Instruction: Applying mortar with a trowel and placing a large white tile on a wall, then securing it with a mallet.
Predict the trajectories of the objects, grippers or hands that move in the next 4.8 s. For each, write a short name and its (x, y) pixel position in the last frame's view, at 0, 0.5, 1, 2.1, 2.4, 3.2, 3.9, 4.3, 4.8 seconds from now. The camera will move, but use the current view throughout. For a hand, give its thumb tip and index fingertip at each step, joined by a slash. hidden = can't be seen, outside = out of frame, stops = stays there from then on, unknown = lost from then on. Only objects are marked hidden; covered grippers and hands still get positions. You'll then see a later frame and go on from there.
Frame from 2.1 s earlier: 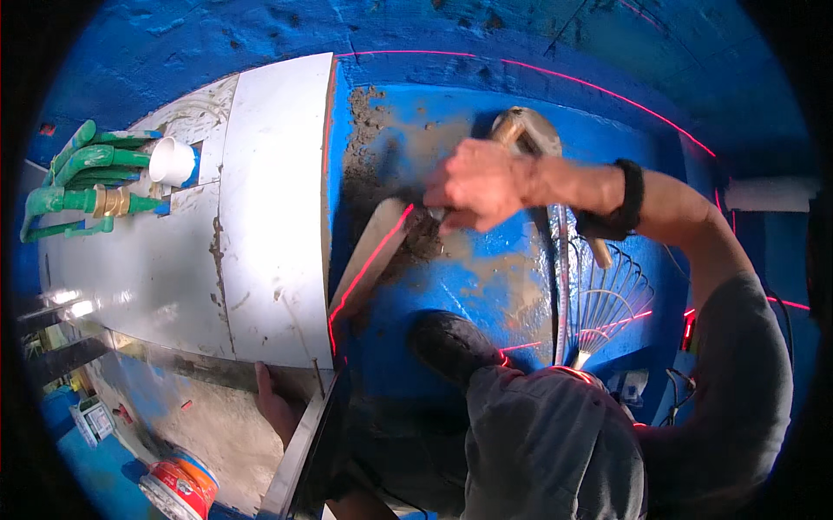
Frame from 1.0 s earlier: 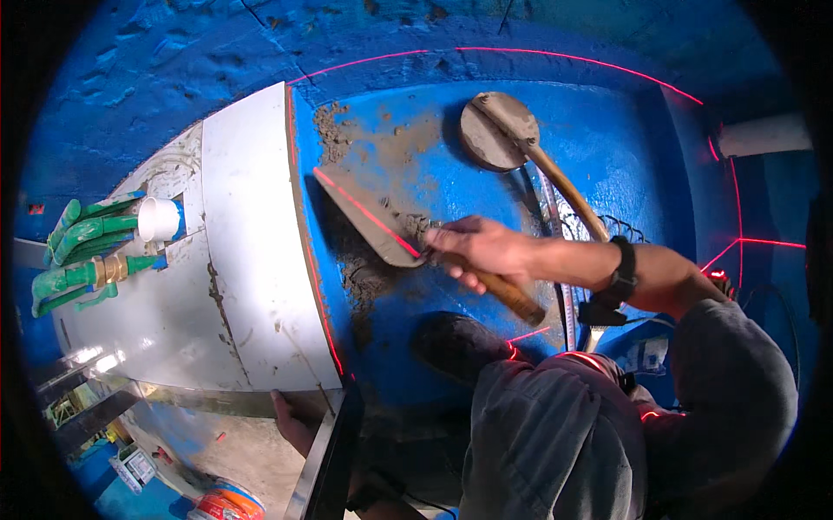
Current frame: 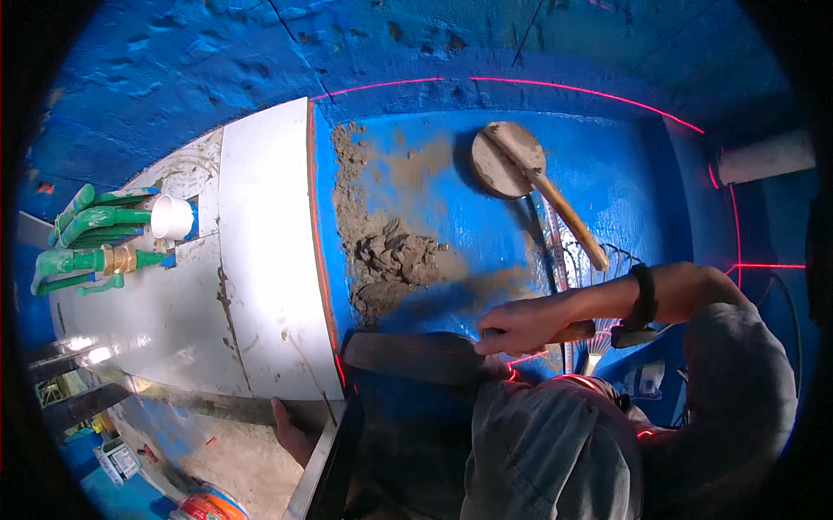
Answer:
steel trowel with wooden handle: (449, 356) (390, 187) (393, 236) (472, 287) (455, 265) (477, 271) (464, 314) (455, 313) (442, 302)
left hand: (269, 398)/(288, 389) (272, 400)/(285, 386) (271, 403)/(286, 391) (274, 407)/(286, 395) (273, 408)/(286, 393) (254, 399)/(266, 391) (254, 400)/(265, 397) (256, 400)/(266, 391) (254, 399)/(262, 390)
right hand: (474, 344)/(497, 344) (402, 171)/(417, 195) (415, 218)/(432, 243) (494, 295)/(499, 321) (485, 279)/(489, 306) (507, 281)/(514, 300) (488, 315)/(507, 333) (476, 314)/(488, 333) (468, 305)/(481, 323)

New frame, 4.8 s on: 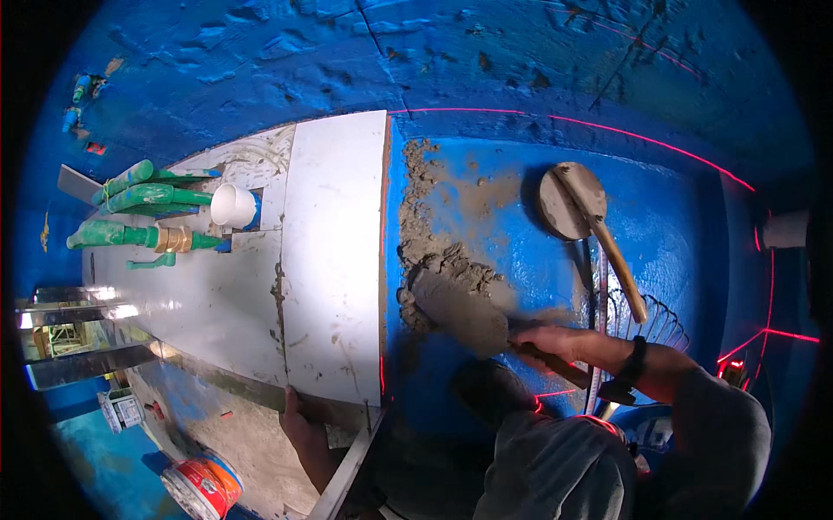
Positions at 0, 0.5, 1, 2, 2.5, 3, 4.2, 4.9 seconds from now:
steel trowel with wooden handle: (487, 328) (473, 339) (484, 272) (390, 214) (415, 224) (407, 248) (454, 260) (473, 199)
right hand: (511, 334)/(519, 354) (495, 345)/(505, 365) (506, 287)/(508, 313) (403, 219)/(419, 233) (428, 224)/(434, 247) (430, 258)/(445, 266) (479, 260)/(498, 254) (488, 195)/(503, 212)

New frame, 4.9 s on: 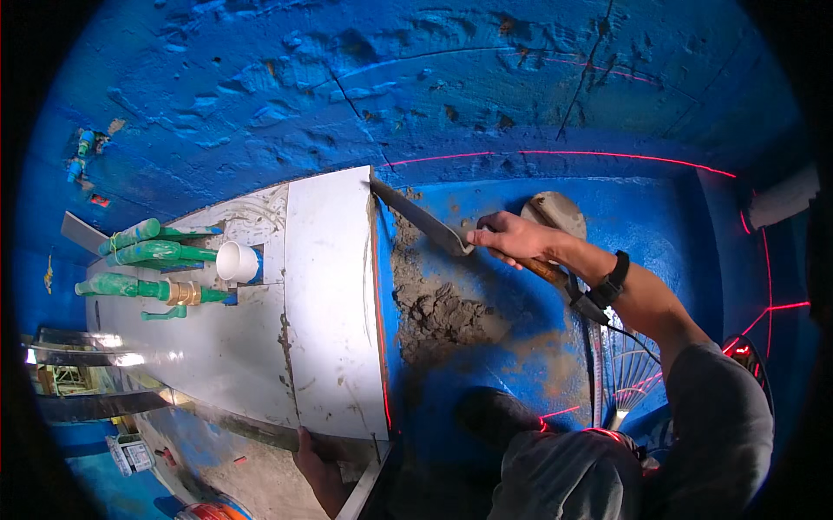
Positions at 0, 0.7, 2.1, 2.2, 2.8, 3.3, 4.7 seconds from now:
steel trowel with wooden handle: (456, 242) (492, 396) (478, 325) (481, 330) (566, 332) (482, 341) (488, 346)
left hand: (301, 431)/(306, 423) (302, 427)/(309, 419) (330, 465)/(339, 453) (331, 464)/(340, 454) (316, 486)/(312, 484) (317, 501)/(310, 500) (351, 500)/(340, 497)
right hand: (468, 237)/(485, 250) (518, 387)/(521, 373) (512, 348)/(516, 332) (515, 352)/(518, 335) (599, 355)/(604, 344) (509, 360)/(512, 346) (527, 365)/(532, 356)

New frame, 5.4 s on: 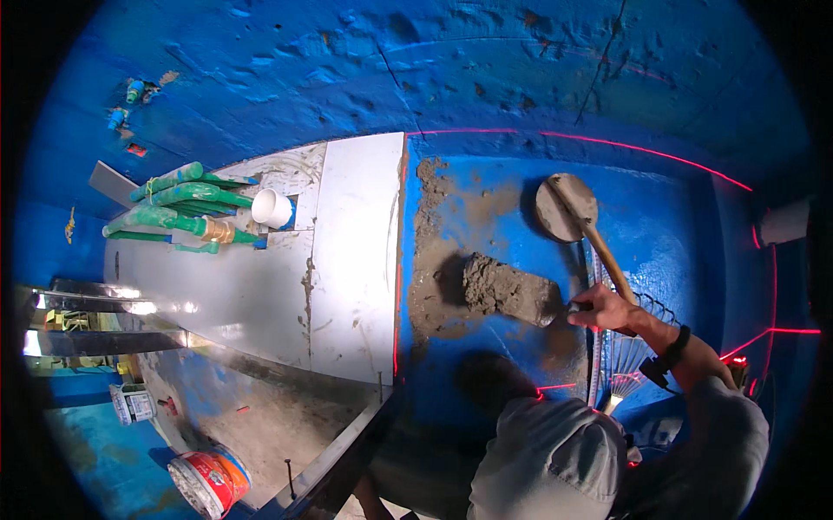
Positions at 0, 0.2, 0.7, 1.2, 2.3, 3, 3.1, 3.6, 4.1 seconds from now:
steel trowel with wooden handle: (536, 299) (530, 293) (607, 288) hidden hidden hidden hidden (82, 401) (88, 396)
left hand: (354, 450)/(341, 446) (338, 449)/(322, 442) (237, 388)/(233, 380) (275, 514)/(273, 511) outside outside unknown
right hand: (572, 319)/(582, 321) (568, 315)/(578, 321) (651, 340)/(647, 343) unknown

